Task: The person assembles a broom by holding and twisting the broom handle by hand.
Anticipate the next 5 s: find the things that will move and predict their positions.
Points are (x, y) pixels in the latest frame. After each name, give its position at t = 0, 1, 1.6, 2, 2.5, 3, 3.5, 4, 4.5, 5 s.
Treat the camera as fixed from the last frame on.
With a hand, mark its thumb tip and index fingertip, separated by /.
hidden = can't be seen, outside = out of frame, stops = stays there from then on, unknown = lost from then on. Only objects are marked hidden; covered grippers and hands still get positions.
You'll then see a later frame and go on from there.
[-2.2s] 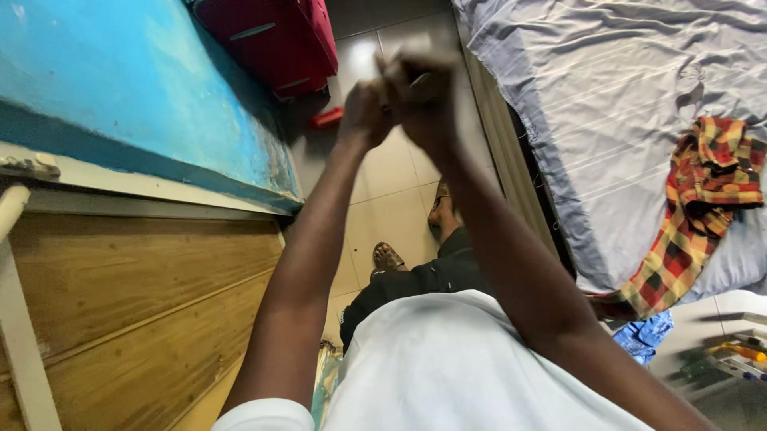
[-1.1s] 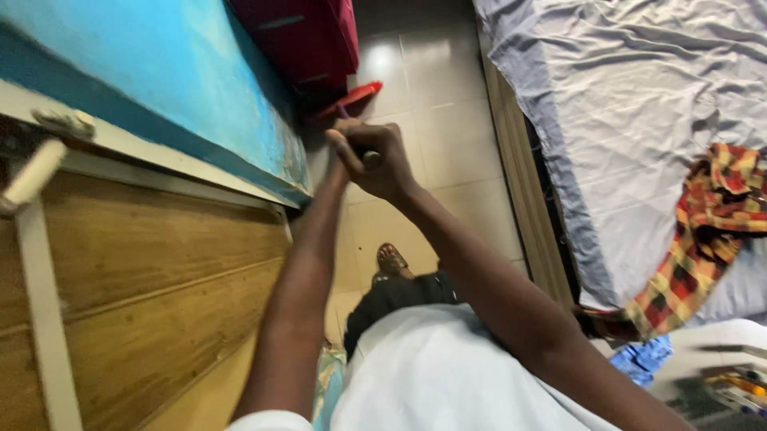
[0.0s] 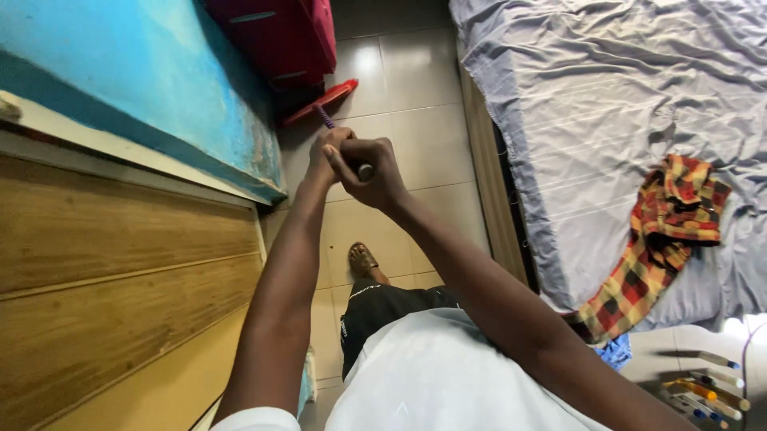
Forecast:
red broom with purple handle: (324, 114) (373, 99) (472, 143) (397, 131) (407, 158) (431, 139) (451, 115) (507, 191) (451, 114) (443, 138)
left hand: (358, 145)/(353, 142) (404, 129)/(398, 118) (491, 138)/(470, 141) (471, 111)/(466, 107) (468, 140)/(461, 140) (508, 119)/(499, 119) (500, 146)/(497, 134) (565, 146)/(549, 149) (463, 149)/(465, 145) (508, 127)/(507, 131)
right hand: (330, 151)/(351, 172) (389, 127)/(395, 141) (520, 39)/(518, 87) (501, 70)/(503, 108) (485, 98)/(494, 134) (556, 94)/(552, 114) (534, 114)/(527, 134) (653, 76)/(651, 104) (475, 151)/(478, 170) (546, 79)/(536, 120)

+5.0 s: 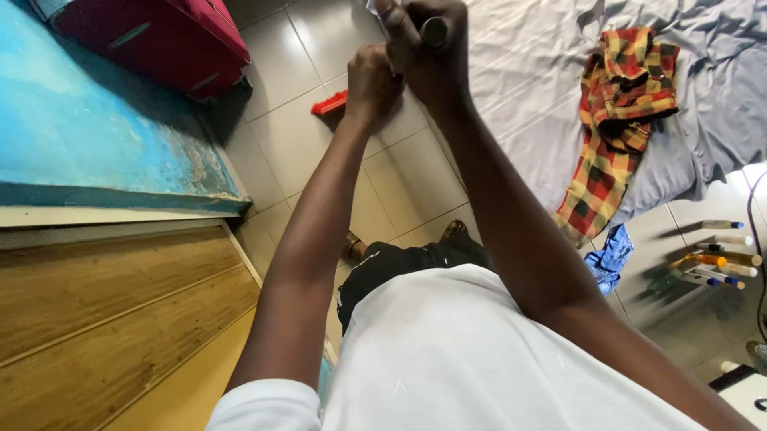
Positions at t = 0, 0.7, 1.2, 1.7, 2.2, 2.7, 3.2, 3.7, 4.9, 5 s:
red broom with purple handle: (333, 103) (401, 145) (359, 73) (397, 153) (306, 78) (350, 155) (274, 86) (319, 163) (260, 121) (253, 118)
left hand: (402, 62)/(402, 67) (435, 82)/(420, 91) (401, 80)/(395, 84) (439, 95)/(415, 100) (343, 110)/(339, 94) (377, 98)/(370, 98) (318, 103)/(312, 97) (333, 105)/(325, 105) (290, 111)/(279, 130) (277, 106)/(272, 113)
right hand: outside/(403, 47) outside/(446, 29) (394, 58)/(407, 93) outside/(451, 11) (308, 119)/(335, 135) outside/(358, 28) (274, 126)/(303, 133) (222, 3)/(277, 54) (172, 42)/(219, 80) (187, 55)/(232, 92)

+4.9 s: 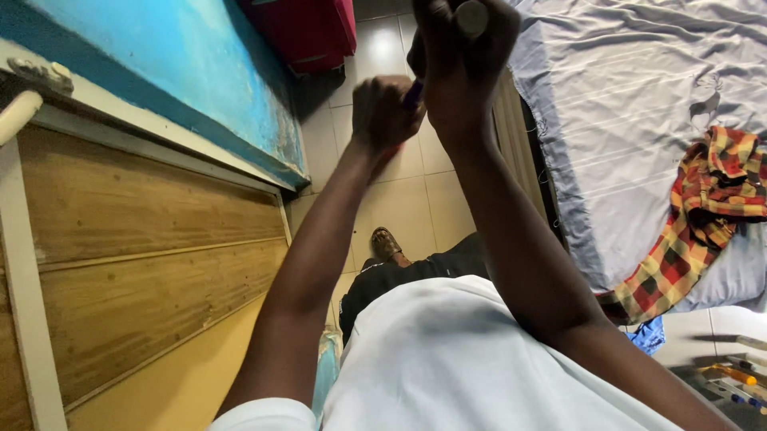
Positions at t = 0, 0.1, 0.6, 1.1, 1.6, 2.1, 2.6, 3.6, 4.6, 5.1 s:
red broom with purple handle: (412, 95) (405, 90) (334, 102) (436, 133) (427, 208) (408, 220) (449, 170) (469, 265) (510, 235) (437, 191)
left hand: (419, 96)/(401, 109) (412, 87)/(403, 92) (369, 120)/(348, 113) (429, 121)/(417, 133) (459, 148)/(452, 157) (430, 158)/(419, 168) (439, 188)/(425, 185) (459, 201)/(448, 212) (502, 185)/(495, 189) (492, 155)/(470, 155)
right hand: outside/(435, 44) (421, 10)/(430, 59) (333, 122)/(338, 134) (447, 66)/(465, 106) (488, 119)/(506, 151) (479, 146)/(491, 172) (437, 180)/(449, 198) (457, 154)/(460, 170) (550, 124)/(567, 166) (522, 154)/(528, 174)

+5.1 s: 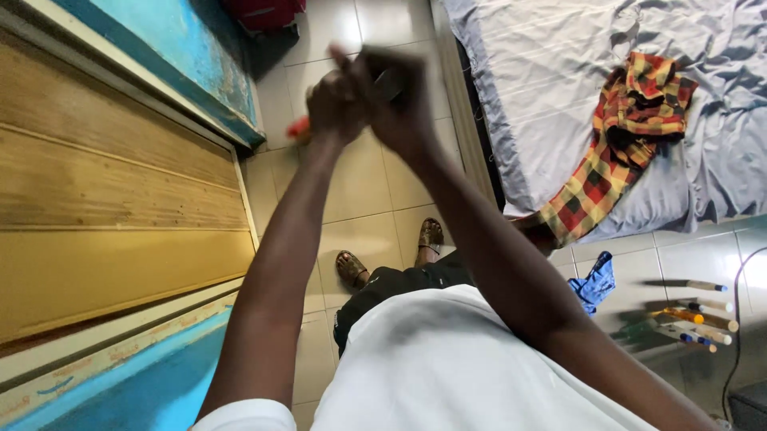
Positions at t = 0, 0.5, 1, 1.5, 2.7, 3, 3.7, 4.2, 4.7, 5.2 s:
red broom with purple handle: (301, 127) (316, 168) (296, 141) (289, 153) (329, 199) (440, 259) (413, 161) (515, 261) (499, 257) (452, 162)
left hand: (376, 92)/(357, 94) (385, 127)/(374, 124) (379, 111)/(360, 108) (367, 134)/(339, 124) (395, 159)/(379, 153) (444, 186)/(424, 194) (420, 203)/(420, 193) (540, 186)/(524, 184) (507, 190)/(502, 199) (460, 179)/(461, 173)
right hand: (345, 71)/(361, 95) (358, 81)/(380, 113) (348, 74)/(361, 93) (316, 116)/(329, 132) (358, 132)/(385, 171) (474, 141)/(487, 196) (426, 240)/(430, 244) (612, 149)/(604, 184) (559, 174)/(550, 209) (482, 218)/(494, 221)

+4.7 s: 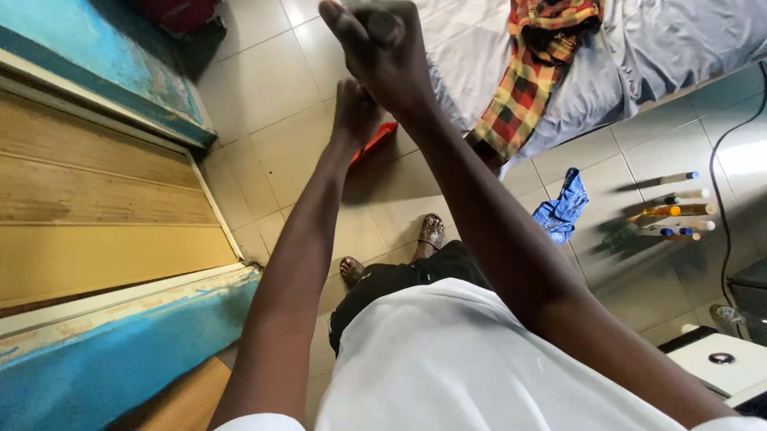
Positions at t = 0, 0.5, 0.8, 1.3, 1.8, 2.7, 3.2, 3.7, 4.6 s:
red broom with purple handle: (375, 139) (331, 79) (340, 100) (374, 157) (332, 96) (284, 114) (360, 157) (264, 133) (310, 131)
left hand: (385, 89)/(386, 100) (366, 107)/(367, 101) (361, 144)/(362, 135) (411, 103)/(397, 100) (371, 123)/(365, 112) (354, 110)/(343, 107) (382, 117)/(367, 114) (335, 82)/(324, 80) (340, 60)/(331, 61)
right hand: (332, 12)/(355, 55) (345, 105)/(357, 106) (346, 149)/(353, 159) outside/(384, 45) (345, 108)/(354, 121) (317, 88)/(336, 106) (315, 31)/(336, 77) (287, 55)/(311, 74) outside/(322, 3)

